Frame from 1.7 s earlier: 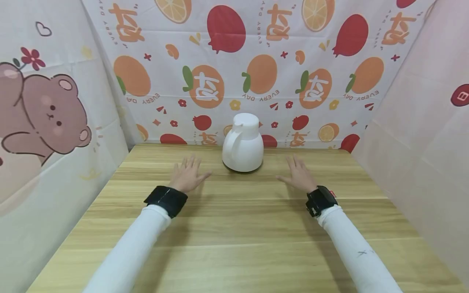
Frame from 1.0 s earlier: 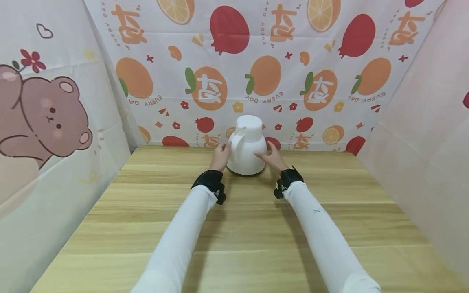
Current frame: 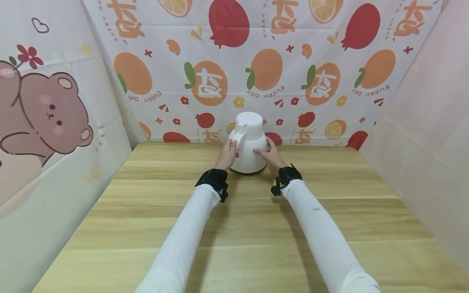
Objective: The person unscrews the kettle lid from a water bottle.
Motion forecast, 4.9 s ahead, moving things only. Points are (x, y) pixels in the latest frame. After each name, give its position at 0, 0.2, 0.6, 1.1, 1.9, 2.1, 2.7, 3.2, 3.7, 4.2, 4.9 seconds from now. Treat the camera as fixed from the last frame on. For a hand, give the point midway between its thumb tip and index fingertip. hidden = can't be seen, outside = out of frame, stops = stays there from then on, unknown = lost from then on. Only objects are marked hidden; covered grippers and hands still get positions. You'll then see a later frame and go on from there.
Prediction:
white thermos kettle: (248, 149) (248, 150) (249, 152) (249, 154) (250, 160) (250, 161) (250, 166) (250, 169) (250, 173) (250, 175) (250, 178)
white kettle lid: (249, 119) (249, 120) (250, 122) (250, 124) (252, 128) (252, 130) (253, 134) (253, 137) (253, 140) (253, 143) (254, 146)
left hand: (224, 142) (225, 144) (225, 146) (225, 150) (227, 157) (228, 158) (229, 165) (229, 168) (232, 175) (236, 179) (245, 186)
right hand: (249, 142) (249, 143) (250, 144) (250, 147) (252, 153) (253, 154) (254, 159) (254, 162) (255, 165) (255, 167) (257, 169)

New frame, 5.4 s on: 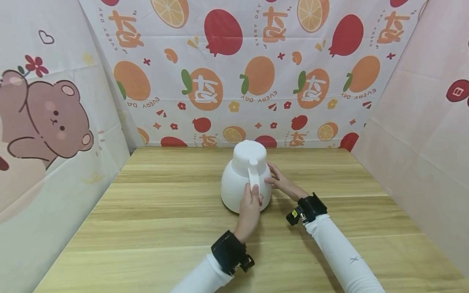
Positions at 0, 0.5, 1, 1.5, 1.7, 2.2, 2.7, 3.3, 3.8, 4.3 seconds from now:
right hand: (252, 170) (255, 173) (256, 174) (257, 163) (242, 151) (223, 154) (224, 158) (226, 163) (226, 161) (223, 154)

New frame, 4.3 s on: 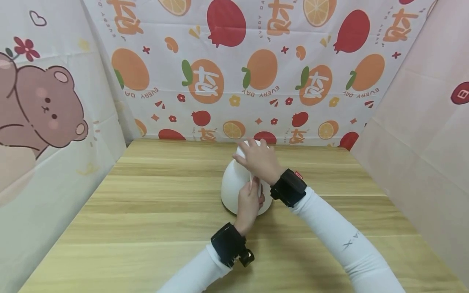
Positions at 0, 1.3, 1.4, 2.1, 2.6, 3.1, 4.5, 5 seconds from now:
right hand: (222, 148) (228, 158) (228, 157) (225, 149) (225, 152) (226, 156) (224, 151) (226, 155)

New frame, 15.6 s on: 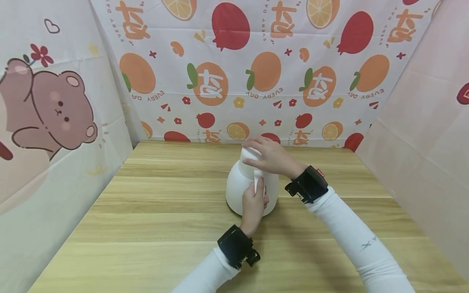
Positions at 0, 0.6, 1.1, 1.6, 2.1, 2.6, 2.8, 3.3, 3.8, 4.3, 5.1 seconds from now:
white kettle lid: (257, 151) (257, 150) (257, 150) (257, 151) (257, 150) (273, 140) (284, 143) (294, 155) (300, 164) (302, 173) (303, 184)
right hand: (231, 153) (229, 151) (232, 153) (234, 155) (236, 153) (260, 136) (273, 135) (288, 144) (295, 153) (297, 162) (300, 175)

